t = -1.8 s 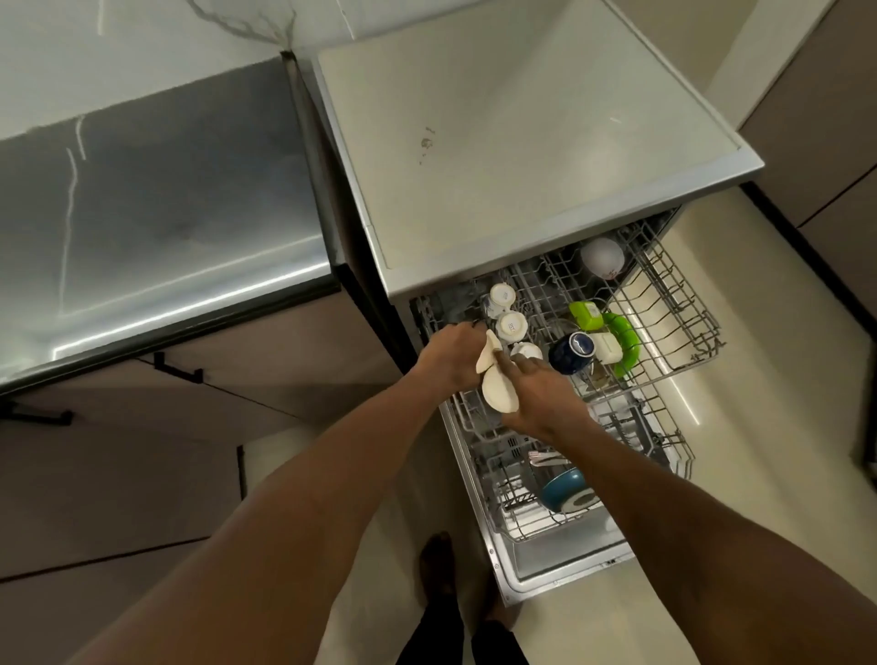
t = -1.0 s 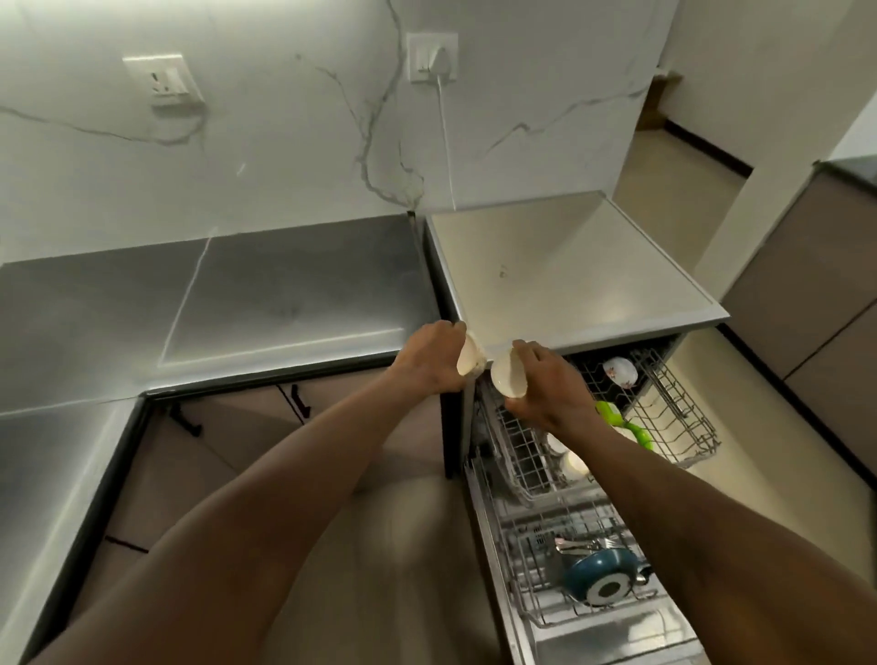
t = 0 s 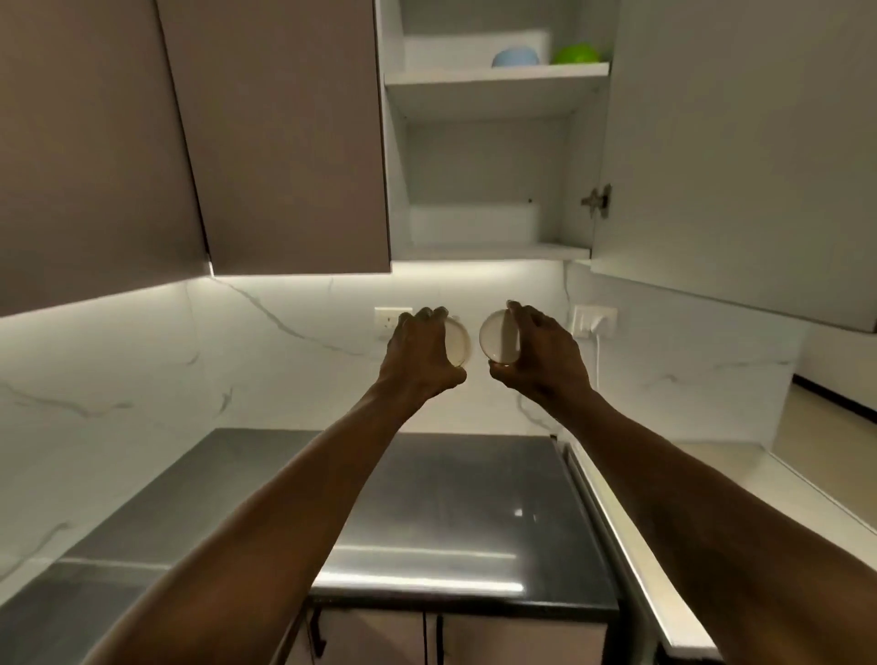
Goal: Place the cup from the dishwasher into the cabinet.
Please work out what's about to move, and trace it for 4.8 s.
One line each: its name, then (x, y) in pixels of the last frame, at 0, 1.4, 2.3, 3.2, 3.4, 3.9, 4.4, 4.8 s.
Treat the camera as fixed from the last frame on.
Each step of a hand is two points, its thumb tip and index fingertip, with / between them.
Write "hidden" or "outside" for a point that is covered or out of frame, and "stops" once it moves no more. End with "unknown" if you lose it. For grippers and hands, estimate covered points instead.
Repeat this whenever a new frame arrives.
cream mug with black lattice pattern: (452, 341) (418, 21) (415, 52) stops
white mug with red flowers: (500, 337) (457, 28) (456, 44) (457, 45) (452, 45) (455, 46) (459, 49) (463, 52)
left hand: (460, 375)/(443, 317) (436, 43)/(410, 5) (436, 26)/(410, 18) (435, 37)/(407, 31) (432, 39)/(405, 30) (437, 51)/(411, 35) (501, 49)/(488, 38) (522, 61)/(508, 44)
right hand: (495, 369)/(513, 304) (447, 48)/outside (443, 25)/(458, 36) (431, 47)/(471, 27) (431, 47)/(466, 30) (444, 51)/(474, 25) (502, 54)/(506, 45) (551, 51)/(549, 43)

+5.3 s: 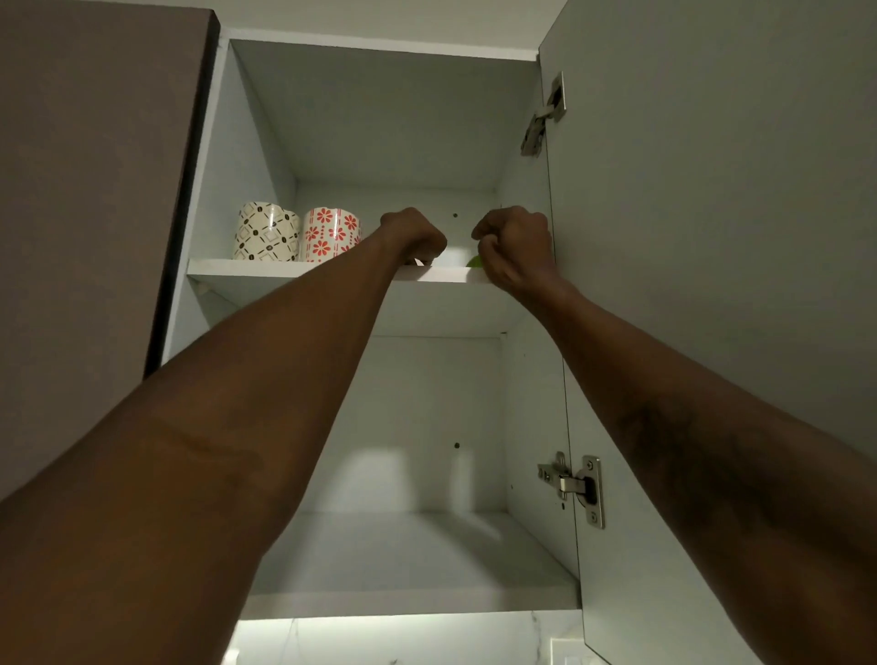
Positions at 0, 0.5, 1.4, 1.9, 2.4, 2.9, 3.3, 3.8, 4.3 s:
left hand: (422, 252)/(416, 260) (449, 243)/(440, 264) (460, 247)/(441, 262) (441, 331)/(425, 300) outside/(570, 646) unknown
right hand: (494, 235)/(478, 239) (503, 224)/(479, 231) (506, 251)/(493, 237) (526, 344)/(528, 299) outside unknown

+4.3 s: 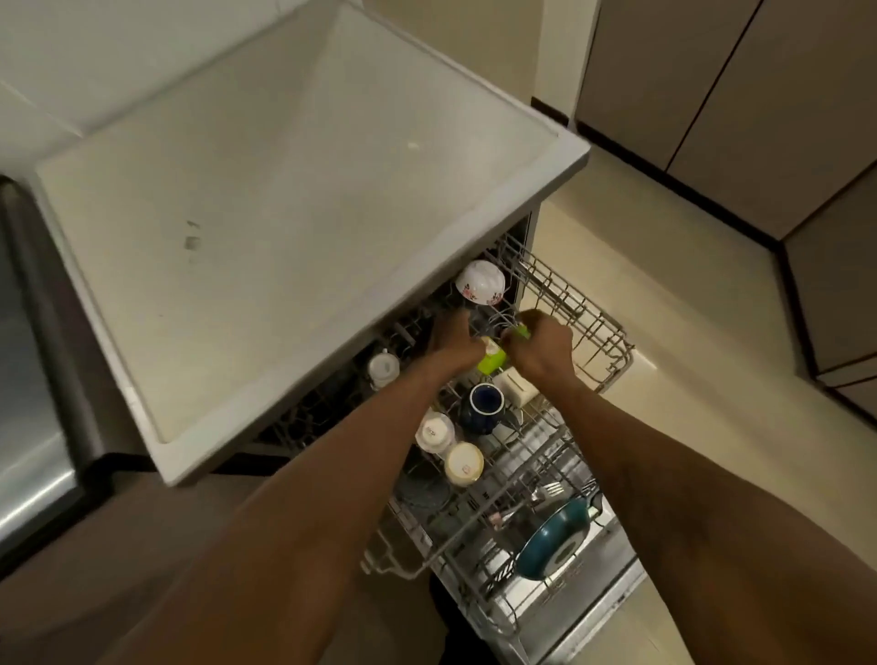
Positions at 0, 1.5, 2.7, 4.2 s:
white bowl with floral print: (481, 282) (489, 328) (234, 415) hidden
dark blue mug: (482, 407) (489, 402) (101, 447) hidden
left hand: (488, 346)/(475, 330) (498, 436)/(487, 398) (87, 566)/(43, 414) unknown
right hand: (507, 335)/(515, 326) (467, 342)/(510, 318) (115, 511)/(276, 349) unknown

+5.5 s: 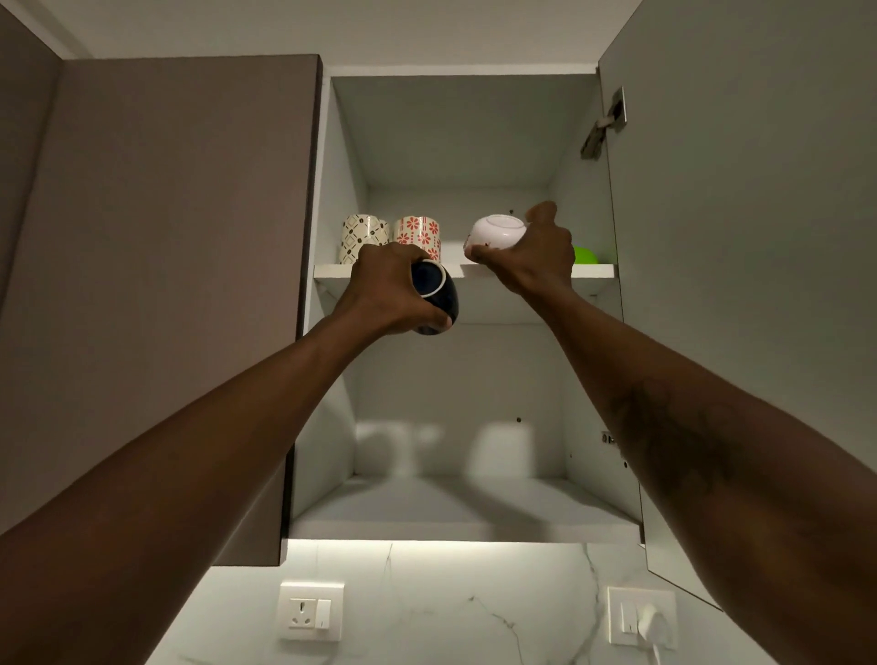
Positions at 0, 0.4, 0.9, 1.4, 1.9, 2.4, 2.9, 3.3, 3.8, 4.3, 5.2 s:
white bowl with floral print: (496, 236) (492, 251) stops
dark blue mug: (433, 293) (439, 298) (393, 372) (364, 449) (344, 479) (334, 481) (344, 477) stops
left hand: (451, 316)/(426, 264) (458, 320)/(431, 268) (412, 394)/(389, 356) (394, 473)/(363, 432) (382, 494)/(347, 453) (369, 502)/(341, 463) (382, 523)/(365, 457) (437, 634)/(423, 520) outside unknown
right hand: (468, 246)/(525, 225) (472, 246)/(514, 247) (420, 344)/(421, 345) (392, 440)/(389, 420) (371, 460)/(369, 450) (357, 483)/(365, 467) (388, 514)/(402, 469) (440, 628)/(469, 529) outside unknown

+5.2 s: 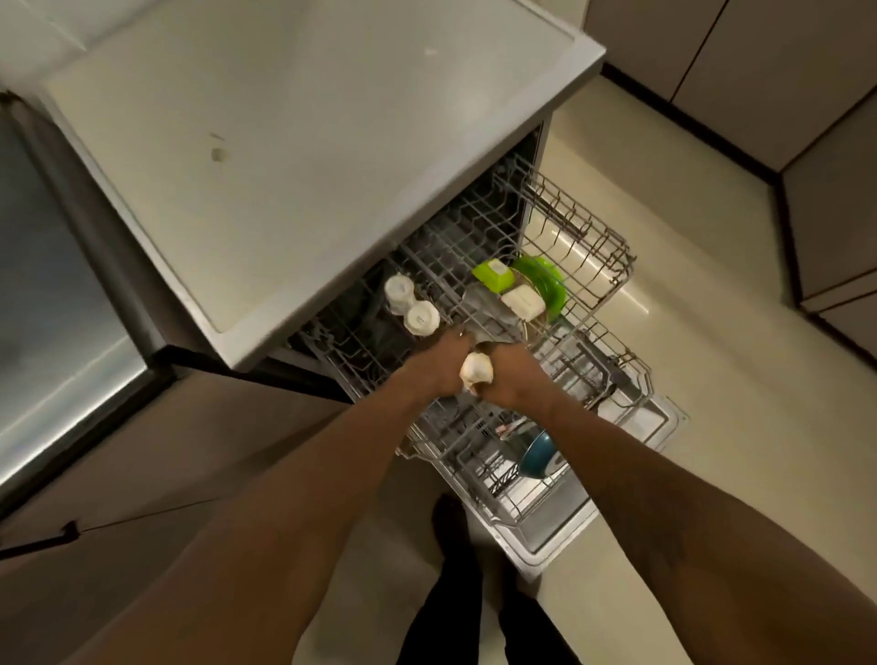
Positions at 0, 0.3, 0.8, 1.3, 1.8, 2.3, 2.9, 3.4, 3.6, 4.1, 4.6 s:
small white cup with dark patterned band: hidden hidden (451, 347) (363, 381) outside outside hidden hidden hidden hidden hidden
small cream cup with colorful floral band: (477, 370) (470, 370) (472, 360) (417, 360) (44, 398) outside hidden hidden hidden hidden hidden
left hand: (462, 383)/(463, 355) (457, 363)/(461, 346) (437, 359)/(440, 343) (353, 397)/(350, 378) outside outside unknown
right hand: (474, 393)/(477, 364) (466, 395)/(470, 361) (470, 383)/(473, 350) (410, 389)/(418, 347) (2, 464)/outside unknown

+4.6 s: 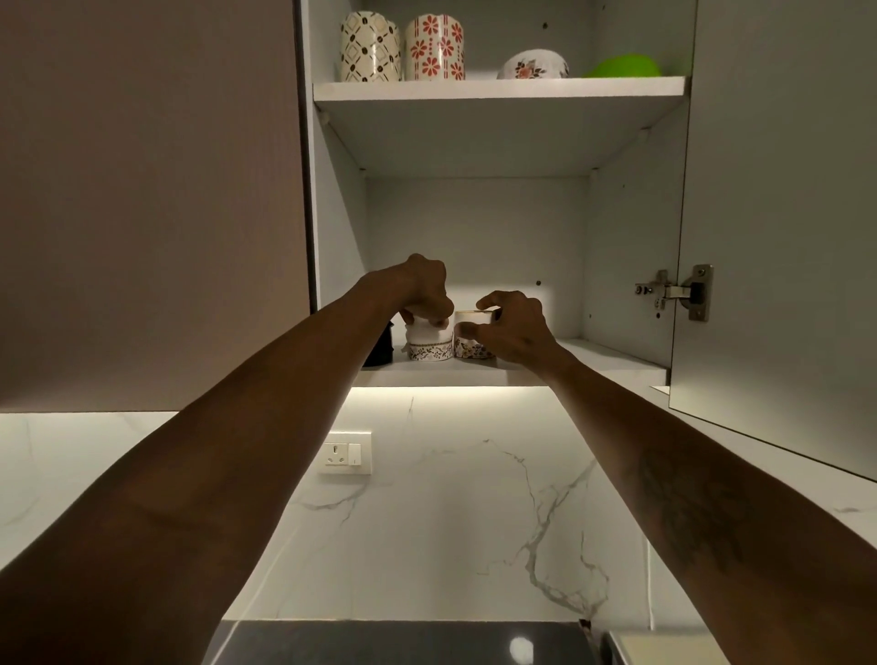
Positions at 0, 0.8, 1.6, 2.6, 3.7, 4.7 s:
small white cup with dark patterned band: (430, 339) (427, 340) (446, 355) (446, 355) hidden hidden
left hand: (444, 321)/(429, 310) (440, 321)/(435, 306) (447, 388)/(448, 350) outside outside outside
right hand: (453, 324)/(476, 308) (459, 342)/(498, 318) (516, 387)/(525, 362) outside unknown

